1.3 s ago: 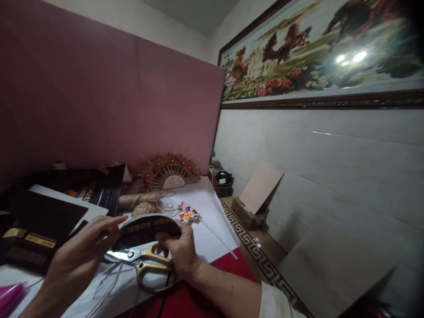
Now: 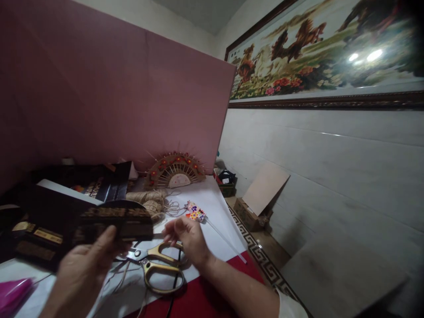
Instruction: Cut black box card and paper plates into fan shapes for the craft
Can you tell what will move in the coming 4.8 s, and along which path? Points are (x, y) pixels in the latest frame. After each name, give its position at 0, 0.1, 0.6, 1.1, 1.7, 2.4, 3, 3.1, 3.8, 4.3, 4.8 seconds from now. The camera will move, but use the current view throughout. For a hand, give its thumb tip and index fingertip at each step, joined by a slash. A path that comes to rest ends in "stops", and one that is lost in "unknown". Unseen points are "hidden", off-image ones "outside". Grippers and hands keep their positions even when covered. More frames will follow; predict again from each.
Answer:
black card with gold lettering: (114, 223) (80, 223) (93, 231) (110, 255) (110, 266) (111, 265) (108, 266) (107, 265) (106, 256) stops
gold-handled scissors: (150, 261) (147, 261) (149, 252) (187, 265) (159, 283) (158, 280) (158, 279) (159, 276) (161, 282) (155, 285) (157, 282)
left hand: (111, 229)/(111, 236) (94, 225)/(93, 232) (100, 230)/(99, 233) (112, 246)/(116, 235) (116, 255)/(119, 246) (116, 252)/(118, 243) (114, 254)/(117, 243) (113, 253)/(116, 240) (111, 249)/(110, 239) stops
right hand: (167, 224)/(164, 235) (160, 254)/(168, 246) (167, 270)/(161, 245) (184, 295)/(185, 266) outside/(154, 276) outside/(155, 276) outside/(161, 278) (145, 309)/(161, 276) (137, 313)/(155, 288) outside/(155, 286) outside/(154, 287)

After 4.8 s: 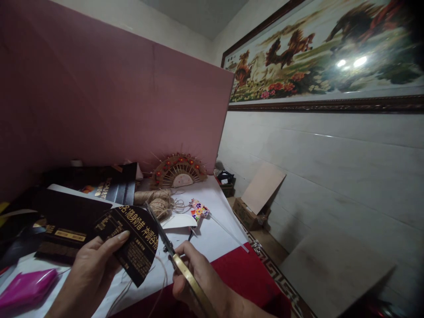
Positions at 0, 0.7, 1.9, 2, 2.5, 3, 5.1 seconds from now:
black card with gold lettering: (130, 241) (128, 240) (110, 231) (104, 228) (124, 236) (138, 225) (109, 227)
gold-handled scissors: (178, 260) (176, 259) (183, 248) (184, 249) (170, 256) (174, 247) (172, 255)
left hand: (137, 235)/(130, 229) (133, 233)/(127, 228) (121, 229)/(114, 226) (112, 226)/(110, 222) (131, 233)/(125, 232) (132, 226)/(135, 219) (116, 224)/(110, 211)
right hand: (164, 289)/(173, 268) (163, 294)/(171, 267) (164, 274)/(181, 251) (172, 274)/(186, 253) (180, 264)/(177, 254) (155, 250)/(149, 246) (198, 268)/(191, 257)

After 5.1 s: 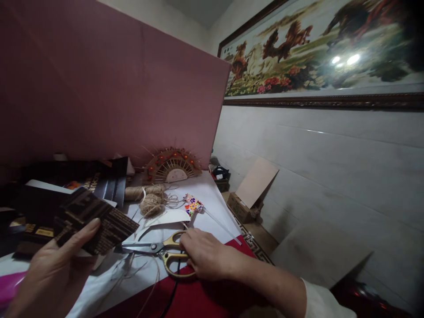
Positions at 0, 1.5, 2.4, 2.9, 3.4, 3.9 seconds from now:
black card with gold lettering: (95, 224) hidden (90, 227) (93, 226) (95, 229) (130, 236)
gold-handled scissors: (164, 251) (179, 290) (187, 288) (176, 266) (167, 261) (167, 261)
right hand: (191, 262)/(183, 251) (203, 287)/(172, 309) (196, 308)/(182, 296) (183, 281)/(180, 259) (175, 225)/(176, 225) (148, 245)/(155, 243)

